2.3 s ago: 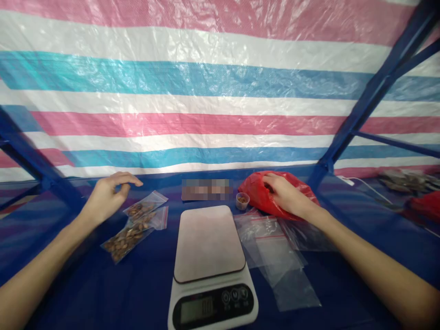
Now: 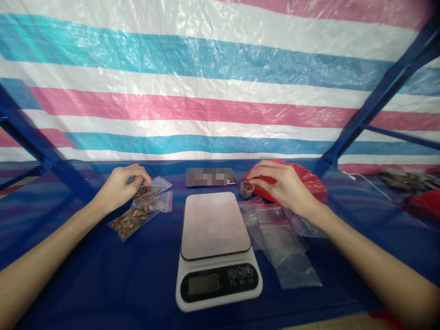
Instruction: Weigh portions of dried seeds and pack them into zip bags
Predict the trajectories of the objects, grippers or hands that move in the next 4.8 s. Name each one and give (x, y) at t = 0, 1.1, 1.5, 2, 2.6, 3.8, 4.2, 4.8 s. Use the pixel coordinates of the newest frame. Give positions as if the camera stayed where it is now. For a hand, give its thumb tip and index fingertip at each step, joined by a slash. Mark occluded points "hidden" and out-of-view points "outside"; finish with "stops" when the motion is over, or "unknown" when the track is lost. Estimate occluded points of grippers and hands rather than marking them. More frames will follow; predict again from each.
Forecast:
right hand: (251, 178)/(248, 184) (246, 183)/(242, 190) (255, 173)/(246, 176) (275, 186)/(268, 180) (275, 186)/(275, 188) (273, 179)/(272, 184) (273, 179)/(274, 185) (268, 182)/(274, 186)

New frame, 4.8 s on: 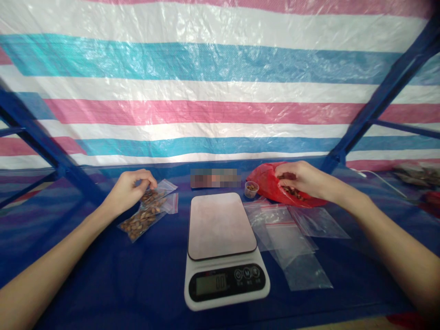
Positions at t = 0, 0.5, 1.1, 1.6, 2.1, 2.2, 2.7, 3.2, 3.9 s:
right hand: (273, 182)/(279, 186) (279, 166)/(281, 170) (248, 179)/(248, 182) (249, 182)/(247, 185) (249, 185)/(245, 187) (249, 186)/(243, 185) (266, 183)/(244, 184) (289, 175)/(282, 178) (288, 169)/(281, 175)

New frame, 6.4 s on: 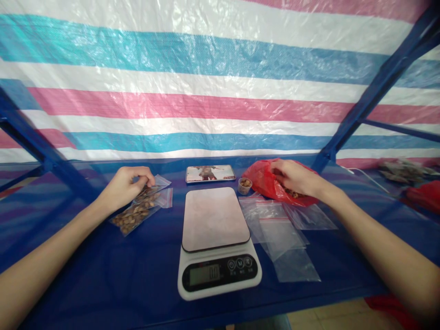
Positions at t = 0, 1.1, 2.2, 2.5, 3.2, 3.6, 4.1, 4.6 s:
right hand: (272, 176)/(270, 177) (253, 181)/(244, 186) (246, 175)/(243, 181) (246, 172)/(242, 178) (246, 175)/(240, 175) (246, 176)/(236, 175) (257, 175)/(240, 178) (253, 175)/(240, 178)

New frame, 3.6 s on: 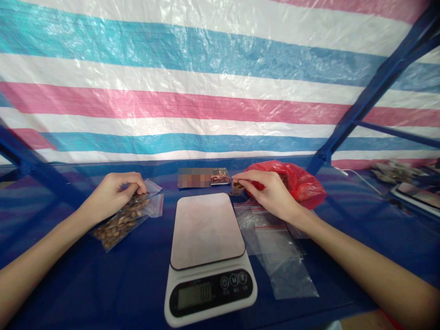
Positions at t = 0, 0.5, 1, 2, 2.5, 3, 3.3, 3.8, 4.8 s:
right hand: (242, 181)/(231, 180) (253, 180)/(236, 183) (249, 181)/(235, 184) (243, 178)/(240, 179) (245, 177)/(237, 178) (242, 182)/(238, 183) (242, 183)/(238, 182) (243, 183)/(242, 185) (242, 183)/(236, 188)

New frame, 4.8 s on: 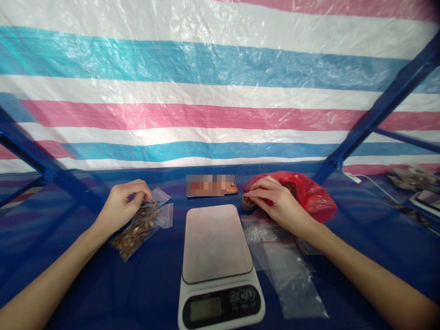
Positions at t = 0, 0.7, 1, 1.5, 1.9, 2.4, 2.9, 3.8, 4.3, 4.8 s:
small clear plastic cup: (248, 202) (248, 202) (248, 202) (248, 202) (248, 202) (248, 202) (248, 202) (227, 219) (217, 229) (217, 229)
left hand: (145, 194)/(149, 203) (139, 191)/(146, 198) (136, 190)/(142, 197) (137, 191)/(143, 197) (142, 192)/(148, 198) (140, 192)/(147, 198) (139, 192)/(146, 198) (139, 194)/(146, 200) stops
right hand: (250, 196)/(244, 200) (256, 193)/(249, 194) (254, 193)/(248, 194) (266, 183)/(259, 184) (273, 251)/(281, 278) (263, 299)/(278, 328) (264, 280)/(274, 307) (226, 218)/(215, 187) (267, 184)/(265, 183) (276, 194)/(267, 192)

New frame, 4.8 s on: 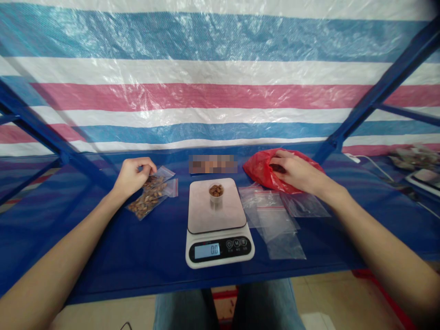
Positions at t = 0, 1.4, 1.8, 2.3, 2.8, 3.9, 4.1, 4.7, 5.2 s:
empty clear zip bag: (275, 220) (275, 220) (274, 220) (277, 213) (218, 115) (209, 129) (208, 131) (184, 144) (171, 168)
left hand: (149, 169)/(155, 175) (157, 171)/(166, 178) (155, 171)/(163, 179) (148, 167)/(156, 174) (220, 131)/(234, 102) (207, 136)/(214, 135) (208, 139)/(212, 139) (195, 149)/(195, 149) (180, 165)/(183, 164)
right hand: (271, 169)/(264, 168) (271, 213)/(267, 207) (268, 208)/(268, 208) (271, 197)/(271, 200) (228, 102)/(229, 108) (209, 141)/(203, 144) (210, 145)/(208, 151) (214, 128)/(198, 135) (217, 127)/(202, 133)

